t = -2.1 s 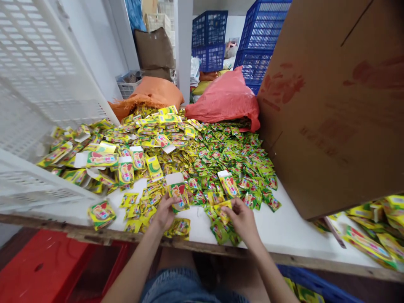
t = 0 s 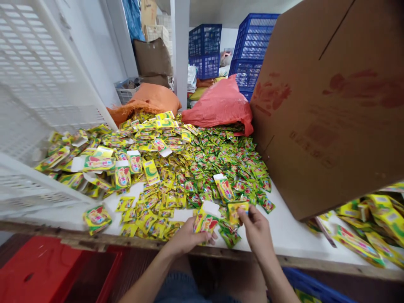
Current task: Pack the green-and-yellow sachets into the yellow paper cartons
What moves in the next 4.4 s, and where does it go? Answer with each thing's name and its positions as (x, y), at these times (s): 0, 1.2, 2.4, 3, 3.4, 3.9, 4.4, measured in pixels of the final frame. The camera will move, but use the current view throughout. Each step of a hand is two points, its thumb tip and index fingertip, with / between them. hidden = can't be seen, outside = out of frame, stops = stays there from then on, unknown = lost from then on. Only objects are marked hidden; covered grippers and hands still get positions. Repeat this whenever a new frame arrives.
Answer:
yellow paper carton: (206, 222) (206, 219) (198, 228) (198, 230) (198, 231) hidden hidden
bunch of green-and-yellow sachets: (238, 211) (218, 213) hidden hidden hidden hidden hidden
left hand: (216, 238)/(214, 228) (216, 229)/(215, 223) (197, 220)/(199, 212) (198, 217)/(200, 215) (197, 222)/(201, 219) (189, 204)/(191, 199) (189, 207)/(189, 200)
right hand: (234, 209)/(233, 208) (215, 212)/(212, 210) (208, 218)/(205, 209) (204, 218)/(201, 216) (205, 223)/(201, 219) (278, 247)/(277, 241) (220, 198)/(228, 187)

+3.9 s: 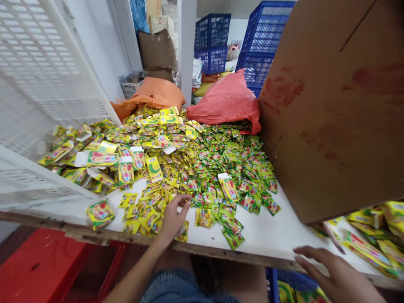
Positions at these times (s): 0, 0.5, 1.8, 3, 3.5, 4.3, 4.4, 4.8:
yellow paper carton: (228, 187) (225, 187) (184, 215) (198, 231) (200, 230) stops
bunch of green-and-yellow sachets: (203, 218) (203, 218) (213, 203) (208, 206) (201, 209) hidden hidden hidden
left hand: (193, 203)/(195, 199) (194, 207)/(193, 200) (191, 208)/(193, 204) (213, 222)/(213, 218) (212, 222)/(211, 210) (209, 223)/(201, 204) (206, 221)/(199, 206) (202, 217)/(203, 211)
right hand: (286, 253)/(285, 246) (226, 198)/(234, 188) (214, 198)/(215, 202) (209, 197)/(208, 197) (206, 206)/(203, 198) (211, 221)/(209, 218) (213, 221)/(212, 215) (210, 216)/(206, 213)

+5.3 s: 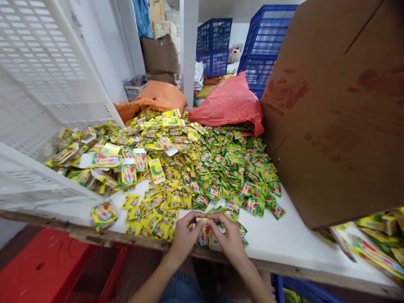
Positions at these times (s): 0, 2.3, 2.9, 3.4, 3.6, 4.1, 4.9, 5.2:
yellow paper carton: (168, 145) (166, 145) (184, 201) (169, 207) (168, 214) (196, 233) (211, 236) (211, 236)
bunch of green-and-yellow sachets: hidden (183, 234) (183, 234) (181, 235) (184, 229) (220, 215) (231, 220) (229, 219)
left hand: (204, 221)/(207, 217) (169, 147)/(176, 144) (189, 193)/(188, 181) (169, 195)/(173, 193) (169, 197)/(174, 200) (210, 225)/(212, 221) (220, 226)/(224, 216) (217, 223)/(221, 213)

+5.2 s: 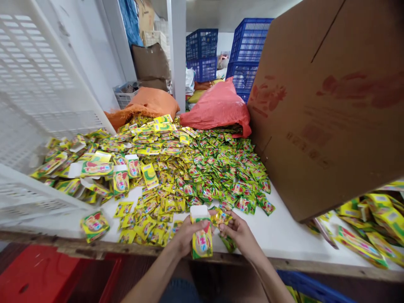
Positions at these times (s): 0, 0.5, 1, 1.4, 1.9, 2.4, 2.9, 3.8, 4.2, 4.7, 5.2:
yellow paper carton: (201, 235) (202, 226) (198, 231) (199, 232) (201, 233) (200, 232) (200, 233) (200, 234) (199, 232) (197, 231) (196, 229)
bunch of green-and-yellow sachets: (220, 218) (222, 215) (215, 221) (215, 219) (209, 209) (206, 215) (205, 215) (201, 216) hidden hidden hidden
left hand: (208, 223)/(212, 213) (211, 217)/(212, 206) (208, 222)/(209, 216) (211, 228)/(210, 221) (213, 230)/(214, 226) (212, 232)/(211, 230) (213, 232)/(213, 230) (212, 231)/(213, 224) (209, 230)/(210, 225) (206, 228)/(204, 216) unknown
right hand: (220, 225)/(219, 215) (220, 214)/(220, 214) (215, 223)/(216, 217) (215, 221)/(214, 215) (210, 208)/(209, 205) (207, 219)/(204, 215) (206, 215)/(207, 214) (206, 213)/(207, 212) (201, 217)/(202, 224) (207, 227)/(207, 217) (206, 225)/(206, 218)

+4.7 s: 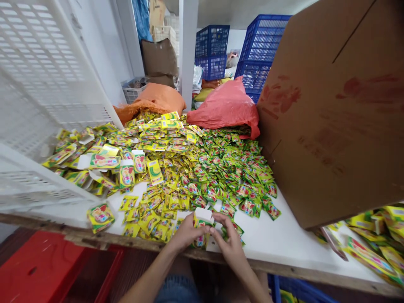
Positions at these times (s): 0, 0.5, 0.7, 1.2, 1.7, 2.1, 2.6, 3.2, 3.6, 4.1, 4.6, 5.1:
yellow paper carton: (155, 173) (155, 173) (155, 173) (155, 173) (155, 173) (155, 173) (155, 173) (163, 179) (173, 205) (185, 221) (196, 225) (198, 225)
bunch of green-and-yellow sachets: hidden hidden hidden hidden hidden hidden (182, 229) (179, 231) (218, 211) (212, 215) stops
right hand: (213, 228)/(212, 217) (211, 225)/(211, 218) (217, 227)/(216, 220) (216, 224)/(211, 218) (214, 222)/(210, 220) (216, 229)/(210, 226) (261, 262)/(255, 255) (181, 230)/(181, 225) (216, 208)/(218, 206) (211, 211)/(211, 208) (213, 212)/(218, 212) (211, 213)/(210, 210)

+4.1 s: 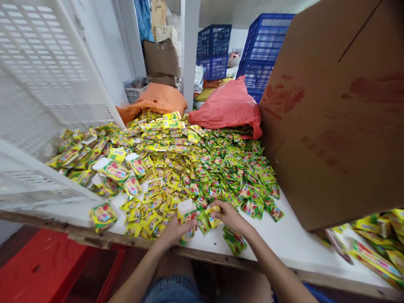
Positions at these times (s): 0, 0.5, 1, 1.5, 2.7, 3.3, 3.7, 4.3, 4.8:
yellow paper carton: (187, 221) (198, 225) (200, 225) (202, 239) (203, 232) (206, 231) (206, 233) stops
bunch of green-and-yellow sachets: (214, 215) (215, 217) (214, 214) (207, 216) (205, 219) hidden hidden hidden hidden
left hand: (197, 221)/(197, 216) (208, 228)/(209, 221) (210, 230)/(211, 223) (214, 238)/(212, 232) (216, 237)/(216, 229) (214, 233)/(216, 222) (206, 228)/(204, 216) (202, 229)/(206, 226) (203, 222)/(205, 221)
right hand: (213, 212)/(213, 208) (215, 212)/(219, 213) (213, 213)/(212, 210) (215, 209)/(208, 207) (212, 218)/(207, 215) (211, 228)/(209, 221) (215, 226)/(212, 220) (210, 231)/(205, 225) (210, 223)/(207, 223)

